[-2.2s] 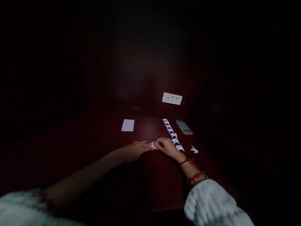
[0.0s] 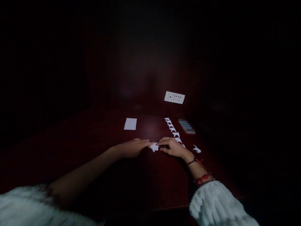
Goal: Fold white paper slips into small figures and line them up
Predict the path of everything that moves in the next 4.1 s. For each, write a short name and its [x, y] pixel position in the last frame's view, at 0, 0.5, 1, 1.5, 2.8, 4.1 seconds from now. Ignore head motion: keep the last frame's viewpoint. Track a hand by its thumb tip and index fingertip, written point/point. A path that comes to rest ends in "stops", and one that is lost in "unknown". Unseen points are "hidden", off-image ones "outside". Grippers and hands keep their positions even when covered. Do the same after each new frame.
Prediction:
left hand: [141, 148]/[154, 144] [142, 149]/[154, 148] [142, 153]/[156, 149] [142, 152]/[157, 151] [139, 149]/[151, 151] [139, 150]/[155, 152]
right hand: [162, 150]/[156, 146] [158, 148]/[156, 149] [156, 146]/[157, 147] [157, 146]/[157, 146] [162, 149]/[155, 150] [157, 146]/[155, 139]

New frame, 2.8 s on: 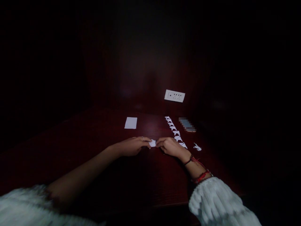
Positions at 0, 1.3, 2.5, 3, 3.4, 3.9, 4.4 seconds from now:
right hand: [162, 146]/[155, 148] [157, 144]/[155, 137] [158, 145]/[154, 148] [159, 146]/[153, 147] [159, 147]/[154, 148] [159, 146]/[155, 147] [160, 145]/[155, 142]

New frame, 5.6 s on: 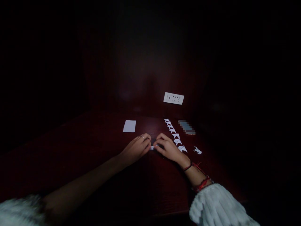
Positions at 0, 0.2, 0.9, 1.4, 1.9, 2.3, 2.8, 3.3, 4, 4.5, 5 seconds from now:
folded white paper figure: [152, 148] [153, 146] [152, 145] [152, 147] [150, 144] [149, 142] [152, 146] [153, 148] [155, 154] [154, 153] [157, 153]
left hand: [150, 146]/[151, 147] [151, 145]/[151, 144] [149, 145]/[151, 143] [150, 146]/[151, 147] [150, 148]/[152, 148] [143, 142]/[144, 143] [148, 146]/[149, 147] [148, 147]/[148, 148] [148, 150]/[146, 151] [141, 141]/[141, 142] [141, 140]/[142, 141]
right hand: [156, 148]/[154, 147] [157, 146]/[155, 145] [158, 144]/[155, 144] [156, 147]/[154, 145] [155, 149]/[154, 148] [161, 143]/[158, 141] [158, 146]/[156, 146] [158, 147]/[156, 140] [155, 151]/[154, 143] [154, 157]/[153, 139] [159, 158]/[153, 139]

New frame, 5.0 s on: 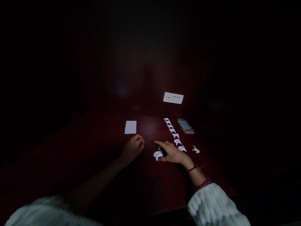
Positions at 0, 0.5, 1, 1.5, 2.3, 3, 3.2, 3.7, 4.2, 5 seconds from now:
folded white paper figure: [158, 154] [160, 155] [187, 155] [188, 157] stops
white paper slip: [131, 127] [131, 127] [131, 127] [131, 127] [131, 127] [131, 127] [131, 128] [132, 129] [145, 133] [152, 139]
left hand: [143, 143]/[144, 144] [146, 143]/[147, 143] [172, 157]/[177, 156] [174, 156]/[179, 156] [165, 152]/[169, 152] [117, 134]/[118, 131] [118, 134]/[121, 129] [124, 136]/[124, 129] [126, 136]/[127, 136] [126, 137]/[126, 135]
right hand: [161, 160]/[155, 142] [166, 161]/[158, 145] [195, 158]/[187, 144] [197, 162]/[187, 146] [192, 159]/[185, 144] [135, 137]/[136, 130] [133, 134]/[132, 130] [137, 128]/[136, 128] [153, 133]/[151, 133] [140, 138]/[141, 132]

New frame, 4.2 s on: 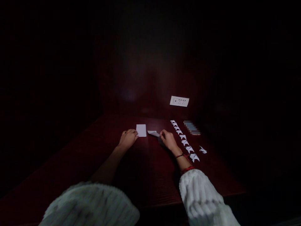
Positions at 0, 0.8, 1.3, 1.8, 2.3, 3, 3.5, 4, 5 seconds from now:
folded white paper figure: [194, 158] [194, 158] [194, 158] [194, 158] [194, 158] [194, 158] [194, 156] [198, 138] [179, 121]
white paper slip: [154, 134] [161, 139] stops
white paper slip: [141, 130] [141, 132] [139, 130] [138, 130] [137, 132] [130, 134] stops
left hand: [139, 136]/[139, 136] [139, 137]/[139, 135] [137, 137]/[136, 134] [131, 129]/[134, 126] [130, 130]/[132, 130] [156, 140]/[158, 135] [191, 150]/[192, 147] [192, 146]/[192, 142] [178, 129]/[179, 129]
right hand: [162, 134]/[161, 133] [151, 138]/[152, 133] [141, 128]/[143, 128] [147, 128]/[142, 126] [147, 130]/[143, 129] [196, 150]/[192, 147] [202, 160]/[198, 154] [203, 141]/[201, 138] [182, 121]/[182, 120]

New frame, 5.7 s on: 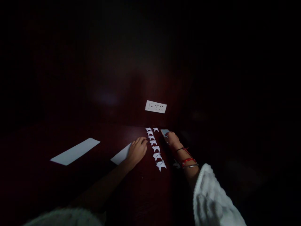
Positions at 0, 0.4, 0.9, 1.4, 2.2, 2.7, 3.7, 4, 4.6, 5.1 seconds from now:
white paper slip: [122, 154] [122, 154] [125, 158] [126, 162] [121, 160] [123, 166] [126, 171] [124, 174] [119, 181] [119, 183]
left hand: [146, 145]/[149, 143] [117, 173]/[118, 164] [110, 170]/[115, 162] [108, 175]/[120, 168] [103, 166]/[103, 168] [108, 166]/[111, 161] [114, 176]/[114, 163] [114, 176]/[110, 165] [106, 171]/[105, 166] [98, 169]/[105, 169]
right hand: [166, 137]/[165, 137] [144, 171]/[143, 167] [114, 178]/[118, 165] [120, 180]/[119, 172] [130, 161]/[131, 160] [134, 165]/[131, 163] [125, 174]/[123, 162] [125, 171]/[116, 167] [122, 178]/[108, 180] [119, 181]/[109, 183]

